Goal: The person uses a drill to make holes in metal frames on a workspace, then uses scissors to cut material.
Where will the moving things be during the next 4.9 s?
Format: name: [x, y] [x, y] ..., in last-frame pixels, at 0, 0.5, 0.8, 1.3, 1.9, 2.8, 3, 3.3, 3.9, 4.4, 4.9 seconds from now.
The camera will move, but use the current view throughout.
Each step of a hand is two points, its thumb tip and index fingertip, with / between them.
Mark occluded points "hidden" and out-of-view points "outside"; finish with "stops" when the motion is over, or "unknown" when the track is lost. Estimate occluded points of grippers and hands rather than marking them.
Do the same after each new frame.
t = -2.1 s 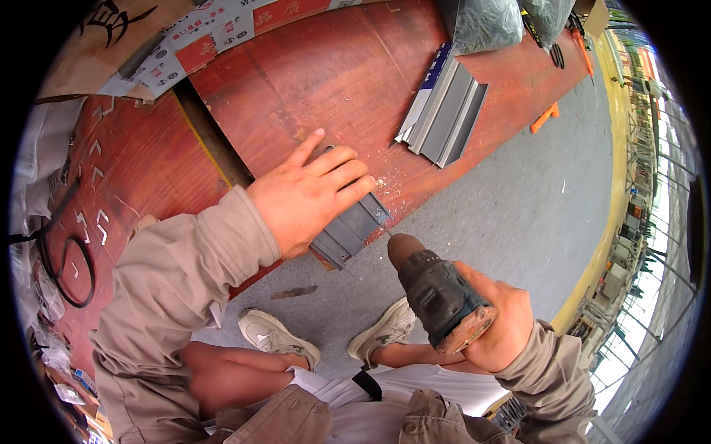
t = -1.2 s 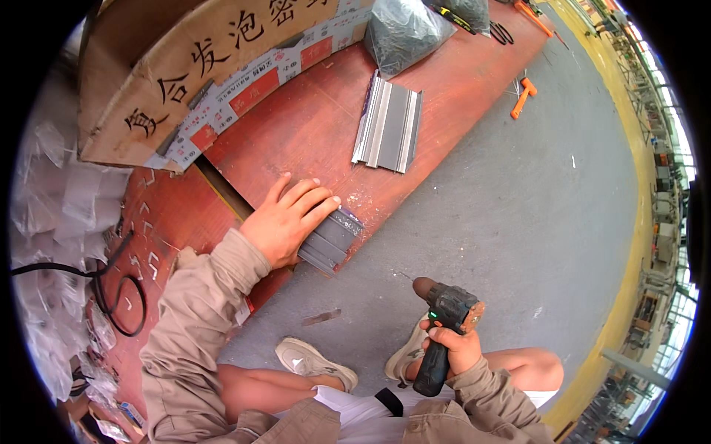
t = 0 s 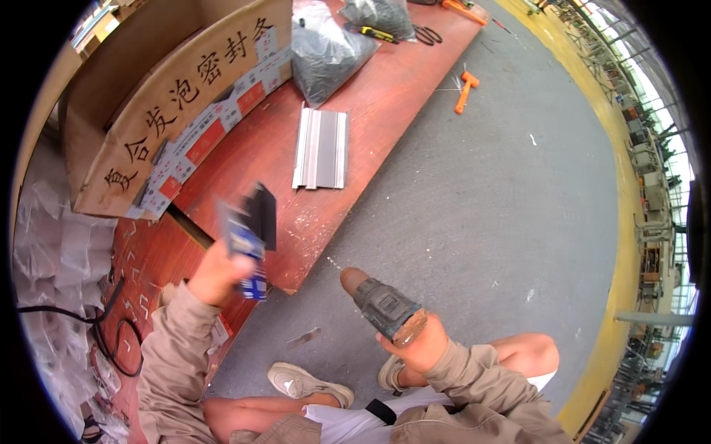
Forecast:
cordless drill: [383, 306] [406, 300] [406, 300] [313, 334] [340, 311] [374, 300] [381, 306] [391, 302] [390, 300] [347, 327] [276, 371]
short grey aluminium profile: [250, 235] [262, 218] [271, 208] [262, 207] stops
twist drill bit: [334, 264] [360, 264] [353, 249] hidden hidden hidden hidden hidden hidden hidden hidden
twist drill bit: hidden hidden hidden hidden hidden hidden hidden hidden hidden [183, 329] [206, 330]
left hand: [239, 269]/[245, 221] [272, 261]/[241, 199] [284, 242]/[258, 193] [254, 242]/[278, 234] [159, 258]/[169, 252] [159, 321]/[155, 307] [155, 327]/[152, 317] [179, 333]/[177, 326] [190, 318]/[186, 315] [186, 335]/[187, 326] [200, 334]/[196, 314]
right hand: [367, 333]/[370, 315] [382, 327]/[392, 312] [375, 331]/[388, 292] [304, 359]/[316, 296] [328, 329]/[340, 274] [371, 329]/[365, 295] [382, 327]/[378, 293] [392, 320]/[389, 289] [392, 318]/[390, 289] [354, 351]/[334, 310] [288, 389]/[259, 338]

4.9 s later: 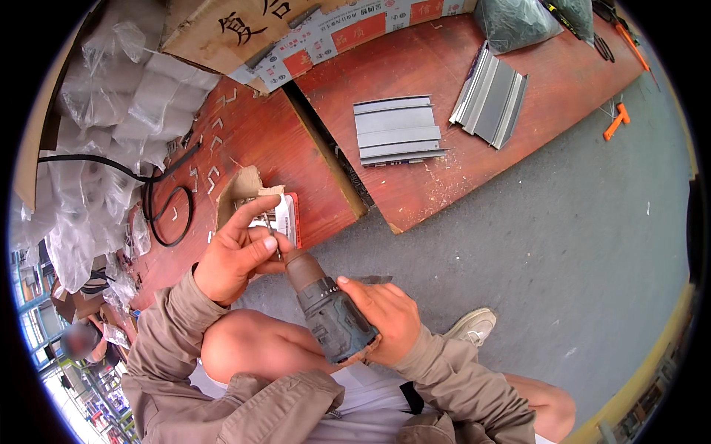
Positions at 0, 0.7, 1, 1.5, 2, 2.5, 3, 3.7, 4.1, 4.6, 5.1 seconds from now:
cordless drill: [331, 313] [310, 312] [305, 301] [298, 307] [387, 244] [381, 229] [383, 235] [377, 240] [377, 239] [423, 275] [463, 273]
twist drill bit: [272, 234] [282, 240] hidden hidden hidden hidden hidden hidden hidden [397, 234] [437, 248]
left hand: [263, 238]/[267, 212] [275, 213]/[288, 219] [270, 197]/[284, 207] [281, 191]/[294, 208] [272, 210]/[281, 204] [268, 215]/[274, 217] [299, 233]/[307, 231] [295, 236]/[305, 235] [293, 235]/[303, 233] [291, 232]/[301, 231] [280, 230]/[288, 225]
right hand: [331, 335]/[333, 271] [311, 329]/[327, 264] [309, 311]/[323, 254] [313, 323]/[326, 263] [382, 270]/[398, 238] [371, 252]/[387, 235] [374, 257]/[389, 240] [348, 254]/[360, 239] [350, 253]/[361, 238] [406, 291]/[410, 273] [401, 279]/[402, 252]

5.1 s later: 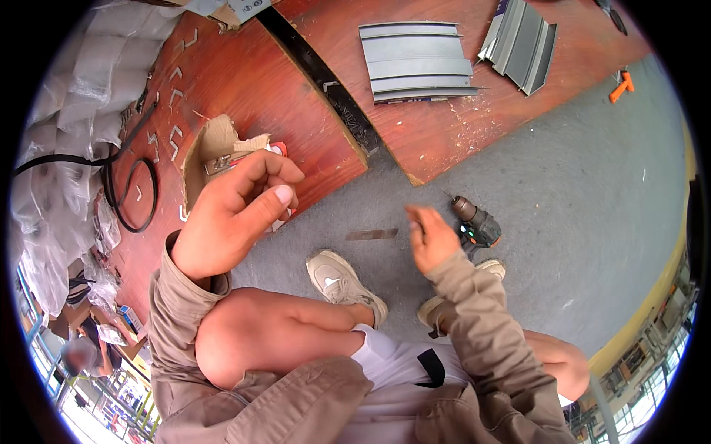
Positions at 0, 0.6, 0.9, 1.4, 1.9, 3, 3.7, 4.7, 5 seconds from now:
cordless drill: [479, 224] [479, 224] [479, 224] [479, 224] [479, 224] [489, 237] [526, 264] [524, 223] [522, 220]
short grey aluminium profile: [416, 62] [416, 62] [416, 62] [416, 62] [416, 62] [416, 62] [416, 62] [402, 87] [429, 88]
twist drill bit: [449, 195] [449, 195] [449, 195] [449, 195] [449, 195] [451, 182] [436, 169] [512, 169] [512, 169]
small metal corner bracket: [329, 85] [351, 122] [360, 137] [372, 157] [379, 165] stops
left hand: [275, 190]/[283, 181] [264, 194]/[276, 187] [264, 190]/[274, 183] [262, 190]/[271, 182] [281, 204]/[290, 197] [403, 185]/[405, 187] [409, 136]/[405, 150] [381, 95]/[373, 35] [405, 97]/[401, 37]
right hand: [406, 228]/[406, 198] [328, 155]/[340, 113] [341, 169]/[349, 134] [370, 193]/[369, 173] [369, 183]/[372, 182] [449, 247]/[454, 226] [440, 256]/[458, 209] [500, 209]/[499, 203] [496, 207]/[486, 214]

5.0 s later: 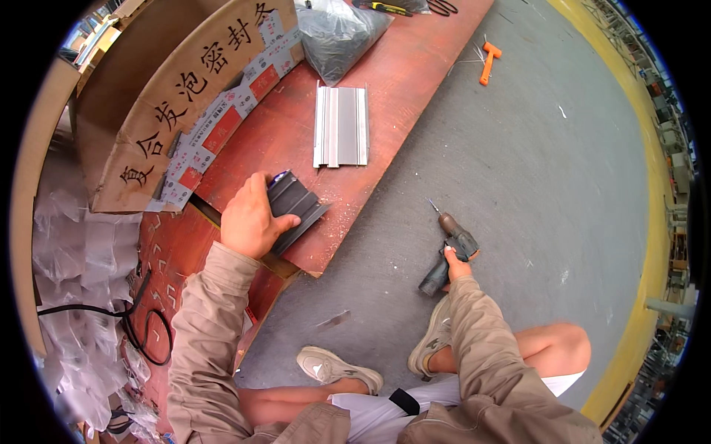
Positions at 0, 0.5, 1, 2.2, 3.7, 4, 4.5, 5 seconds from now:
cordless drill: [457, 242] [455, 243] [406, 283] [406, 283] [406, 283] [406, 283] [468, 241] [458, 217]
short grey aluminium profile: [293, 206] [299, 194] [314, 209] [305, 205] [319, 203] [313, 206] [325, 204] [306, 217]
long silver aluminium profile: [341, 127] [341, 127] [341, 127] [344, 134] [302, 144] [355, 151] stops
twist drill bit: [434, 206] [437, 206] [432, 210] [432, 210] [432, 210] [432, 210] [456, 200] [416, 169]
left hand: [284, 220]/[262, 184] [282, 205]/[267, 186] [293, 208]/[288, 198] [287, 222]/[286, 198] [301, 221]/[300, 193] [296, 219]/[294, 190] [310, 220]/[301, 196] [294, 231]/[274, 214]
right hand: [440, 245]/[437, 255] [424, 243]/[437, 253] [324, 233]/[336, 238] [367, 151]/[366, 129] [310, 179]/[312, 164] [426, 216]/[440, 211] [445, 249]/[449, 248] [421, 271]/[415, 227]

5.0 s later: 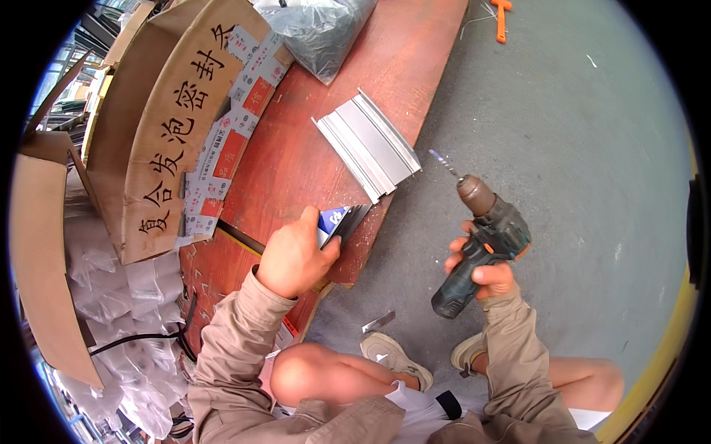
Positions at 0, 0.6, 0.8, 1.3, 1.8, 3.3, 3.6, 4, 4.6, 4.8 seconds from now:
cordless drill: [492, 233] [435, 261] [422, 259] [422, 256] [419, 254] [412, 276] [405, 280] [397, 282] stops
short grey aluminium profile: [338, 224] [329, 228] [325, 227] [324, 227] [323, 226] [351, 261] [348, 264] [345, 257] [338, 257] [347, 256]
long silver aluminium profile: [367, 147] [367, 147] [367, 147] [367, 147] [367, 147] [370, 164] [334, 155] [286, 190] [305, 205] [316, 206]
twist drill bit: [446, 164] [374, 220] [368, 215] [373, 217] [371, 214] hidden hidden hidden [369, 217] [375, 214]
left hand: [326, 240]/[304, 226] [315, 232]/[296, 224] [313, 230]/[293, 223] [311, 232]/[293, 223] [311, 233]/[293, 222] [336, 159]/[391, 137] [312, 142]/[337, 118] [261, 204]/[269, 199] [289, 212]/[301, 208] [296, 209]/[315, 194]
right hand: [465, 270]/[457, 220] [404, 289]/[399, 254] [393, 289]/[386, 256] [391, 280]/[387, 250] [387, 278]/[384, 247] [384, 295]/[380, 269] [380, 297]/[375, 272] [368, 301]/[367, 273] [360, 290]/[362, 266] [359, 288]/[361, 272]

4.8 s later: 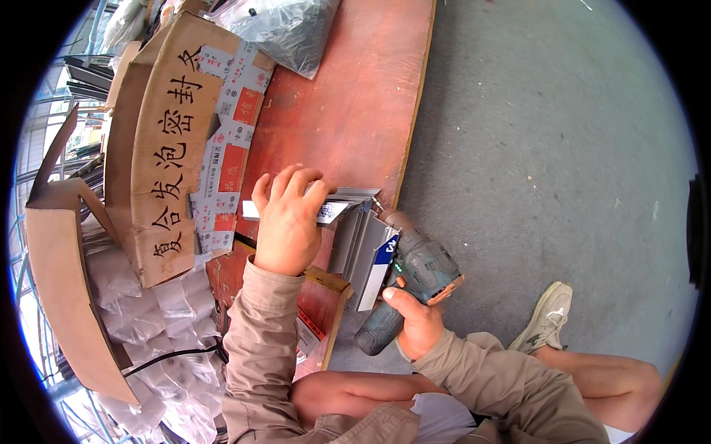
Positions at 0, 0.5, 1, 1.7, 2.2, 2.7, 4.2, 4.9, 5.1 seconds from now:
cordless drill: [422, 268] [400, 269] [398, 268] [412, 271] [415, 265] [421, 260] [449, 253] stops
short grey aluminium profile: [363, 252] [343, 255] [341, 243] [327, 236] [328, 238] [327, 241] [350, 235] [337, 244] [337, 244]
long silver aluminium profile: [311, 205] [298, 193] stops
twist drill bit: [378, 203] [359, 202] [357, 202] [354, 221] [354, 219] [356, 218] [390, 222] [373, 224] [377, 223]
left hand: [302, 211]/[318, 193] [272, 219]/[292, 170] [331, 265]/[295, 220] [314, 233]/[290, 222] [322, 242]/[293, 228] [318, 244]/[292, 236] [345, 272]/[326, 249] [298, 273]/[277, 251] [272, 227]/[288, 174]
right hand: [379, 285]/[381, 267] [356, 291]/[356, 263] [356, 290]/[357, 261] [379, 299]/[376, 266] [387, 293]/[379, 263] [393, 290]/[386, 263] [422, 284]/[413, 261] stops

